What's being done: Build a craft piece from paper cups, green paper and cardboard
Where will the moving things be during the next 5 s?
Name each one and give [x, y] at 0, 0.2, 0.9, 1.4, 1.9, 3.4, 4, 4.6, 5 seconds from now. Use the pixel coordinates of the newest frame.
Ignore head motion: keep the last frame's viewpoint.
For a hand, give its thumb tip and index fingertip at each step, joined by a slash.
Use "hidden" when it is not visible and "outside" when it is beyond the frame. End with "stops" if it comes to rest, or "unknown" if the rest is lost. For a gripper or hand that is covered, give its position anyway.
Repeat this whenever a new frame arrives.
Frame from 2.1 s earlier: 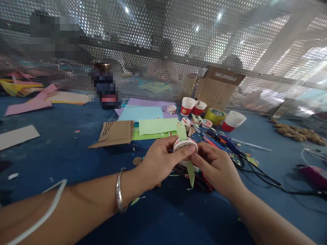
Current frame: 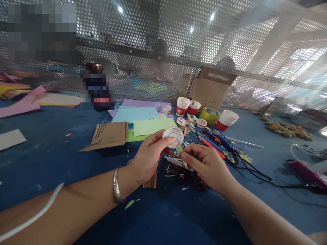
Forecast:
paper cup turtle with green paper strip: [173, 138] [174, 139] [171, 136] [174, 137] [173, 137] [171, 139] [173, 138] [156, 130] [172, 143]
left hand: [178, 137]/[182, 135] [178, 136]/[182, 133] [175, 133]/[177, 133] [181, 140]/[181, 136] [179, 139]/[180, 139] [175, 138]/[177, 139] [179, 140]/[177, 139] [162, 127]/[157, 127] [179, 143]/[175, 133]
right hand: [180, 154]/[183, 162] [180, 154]/[184, 162] [180, 153]/[183, 163] [181, 155]/[183, 161] [180, 155]/[184, 162] [179, 154]/[182, 165] [179, 154]/[182, 165] [186, 147]/[185, 156] [182, 153]/[183, 143]

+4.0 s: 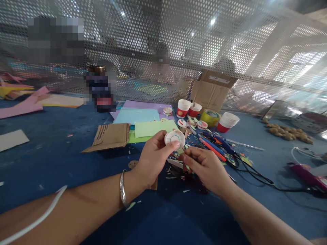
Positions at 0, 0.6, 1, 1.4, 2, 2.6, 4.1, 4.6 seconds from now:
paper cup turtle with green paper strip: [175, 140] [158, 131] [173, 145] [174, 149] [179, 156] [176, 157] stops
left hand: [181, 142]/[178, 141] [164, 128]/[159, 129] [181, 145]/[177, 135] [184, 152]/[184, 142] [181, 151]/[183, 152] [177, 152]/[180, 151] [169, 145]/[179, 148] [172, 149]/[178, 149]
right hand: [180, 156]/[184, 166] [187, 149]/[186, 157] [184, 154]/[184, 145] [179, 165]/[179, 144] [178, 163]/[180, 145] [180, 163]/[178, 148] [186, 159]/[178, 150] [183, 164]/[179, 150]

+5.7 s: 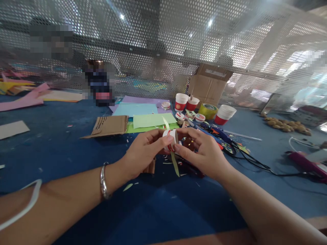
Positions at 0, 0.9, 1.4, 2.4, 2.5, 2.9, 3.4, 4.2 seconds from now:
paper cup turtle with green paper strip: [170, 140] [170, 141] [171, 142] [176, 145] [176, 145] [167, 137] [170, 141] [200, 114]
left hand: [176, 136]/[177, 138] [177, 137]/[177, 142] [176, 136]/[176, 144] [176, 145]/[186, 141] [176, 147]/[184, 144] [174, 140]/[169, 135] [173, 136]/[171, 139] [173, 140]/[169, 134]
right hand: [174, 146]/[173, 134] [173, 146]/[171, 139] [174, 145]/[172, 141] [175, 144]/[179, 140] [175, 144]/[179, 141] [172, 145]/[175, 135] [170, 151]/[171, 133] [197, 115]/[206, 119]

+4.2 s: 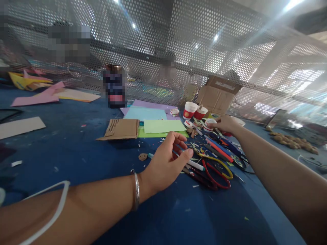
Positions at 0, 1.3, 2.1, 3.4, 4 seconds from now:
paper cup turtle with green paper strip: [210, 124] [210, 123] [188, 136] [192, 144] [194, 144]
left hand: [191, 149]/[186, 143] [193, 152]/[190, 149] [188, 137]/[188, 143] [194, 148]/[185, 142] [193, 150]/[193, 142]
right hand: [207, 124]/[215, 128] [210, 124]/[211, 121] [195, 148]/[189, 146] [192, 153]/[194, 137] [199, 150]/[198, 139]

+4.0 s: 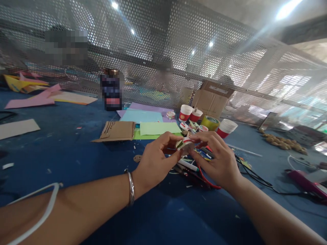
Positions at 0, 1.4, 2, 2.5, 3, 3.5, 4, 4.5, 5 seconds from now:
paper cup turtle with green paper strip: [186, 145] [182, 144] [181, 145] [181, 144] [189, 147] [190, 150] [191, 155] [191, 155] [183, 145]
left hand: [186, 151]/[186, 143] [184, 144]/[179, 141] [184, 147]/[181, 142] [190, 150]/[186, 144] [189, 153]/[193, 141] [189, 159]/[192, 141] [191, 169]/[191, 145] [192, 169]/[191, 146] [181, 152]/[186, 144]
right hand: [191, 150]/[190, 141] [191, 149]/[189, 151] [192, 150]/[189, 152] [188, 156]/[188, 140] [192, 159]/[193, 142] [193, 162]/[192, 142] [195, 169]/[195, 146] [194, 168]/[195, 146] [194, 152]/[191, 151]

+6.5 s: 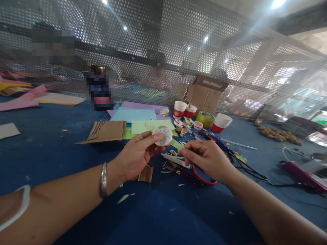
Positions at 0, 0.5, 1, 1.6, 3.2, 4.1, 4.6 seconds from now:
paper cup turtle with green paper strip: [162, 136] [167, 139] [167, 138] [181, 139] [187, 121] [183, 115] [167, 149]
left hand: [166, 134]/[167, 132] [173, 140]/[172, 138] [171, 139]/[172, 137] [180, 148]/[180, 143] [180, 156]/[180, 151] [167, 141]/[168, 136] [171, 145]/[171, 142]
right hand: [180, 151]/[184, 162] [179, 150]/[183, 162] [179, 150]/[181, 160] [180, 146]/[181, 129] [187, 122]/[187, 118] [186, 116]/[187, 118] [177, 156]/[172, 158]

